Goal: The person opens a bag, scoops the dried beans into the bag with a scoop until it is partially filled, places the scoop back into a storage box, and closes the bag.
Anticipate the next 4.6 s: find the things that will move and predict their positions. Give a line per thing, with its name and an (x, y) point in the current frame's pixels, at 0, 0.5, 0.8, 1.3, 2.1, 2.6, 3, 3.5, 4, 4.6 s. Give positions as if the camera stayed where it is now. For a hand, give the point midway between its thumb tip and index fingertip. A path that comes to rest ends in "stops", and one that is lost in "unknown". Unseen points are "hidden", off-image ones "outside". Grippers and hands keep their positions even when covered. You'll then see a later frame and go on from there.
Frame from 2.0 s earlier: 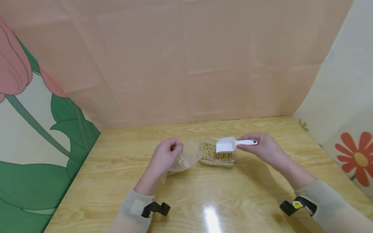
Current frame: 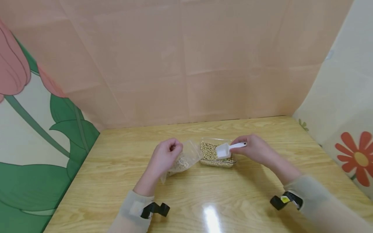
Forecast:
white plastic scoop: (226, 150) (222, 151) (220, 151) (222, 147) (217, 144) (207, 145) (204, 145) (211, 143) (222, 142) (228, 146)
right hand: (237, 149) (233, 150) (233, 150) (237, 148) (233, 144) (223, 144) (217, 145) (225, 142) (237, 141) (242, 145)

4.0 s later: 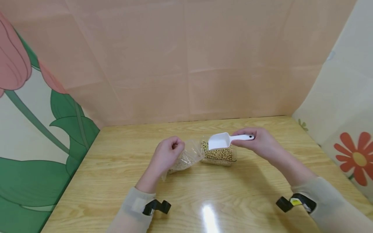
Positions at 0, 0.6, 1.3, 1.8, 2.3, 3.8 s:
white plastic scoop: (223, 140) (229, 145) (227, 147) (223, 149) (219, 150) (224, 143)
right hand: (238, 140) (243, 144) (240, 147) (234, 148) (230, 149) (239, 144)

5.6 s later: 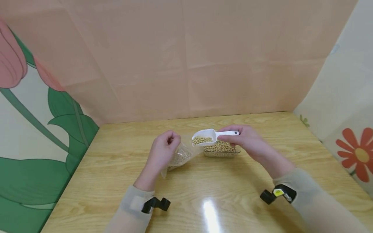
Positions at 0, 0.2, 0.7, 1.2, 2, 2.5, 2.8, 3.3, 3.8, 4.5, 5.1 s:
white plastic scoop: (209, 137) (205, 138) (201, 139) (209, 135) (228, 135) (232, 137) (233, 138) (235, 137) (233, 138) (229, 142) (223, 143)
right hand: (225, 136) (220, 137) (216, 138) (224, 134) (243, 134) (247, 135) (247, 135) (247, 135) (245, 135) (240, 140) (235, 143)

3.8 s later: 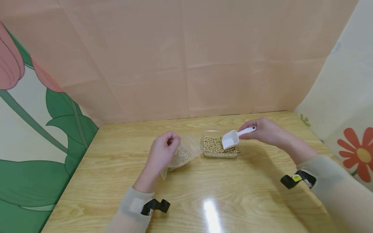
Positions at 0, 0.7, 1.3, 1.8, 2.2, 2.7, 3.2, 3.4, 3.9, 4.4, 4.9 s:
white plastic scoop: (233, 138) (229, 143) (223, 144) (221, 145) (220, 145) (220, 144) (219, 143) (220, 142) (221, 141) (224, 136) (215, 136)
right hand: (245, 135) (240, 140) (235, 143) (234, 144) (233, 144) (233, 144) (233, 142) (234, 142) (237, 143) (240, 138) (232, 137)

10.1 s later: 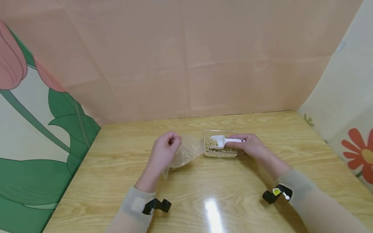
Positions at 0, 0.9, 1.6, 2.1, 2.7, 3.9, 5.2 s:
white plastic scoop: (221, 141) (224, 136) (220, 135) (212, 137) (205, 139) (223, 132) (233, 138)
right hand: (233, 141) (240, 138) (238, 137) (229, 137) (221, 137) (239, 131) (244, 136)

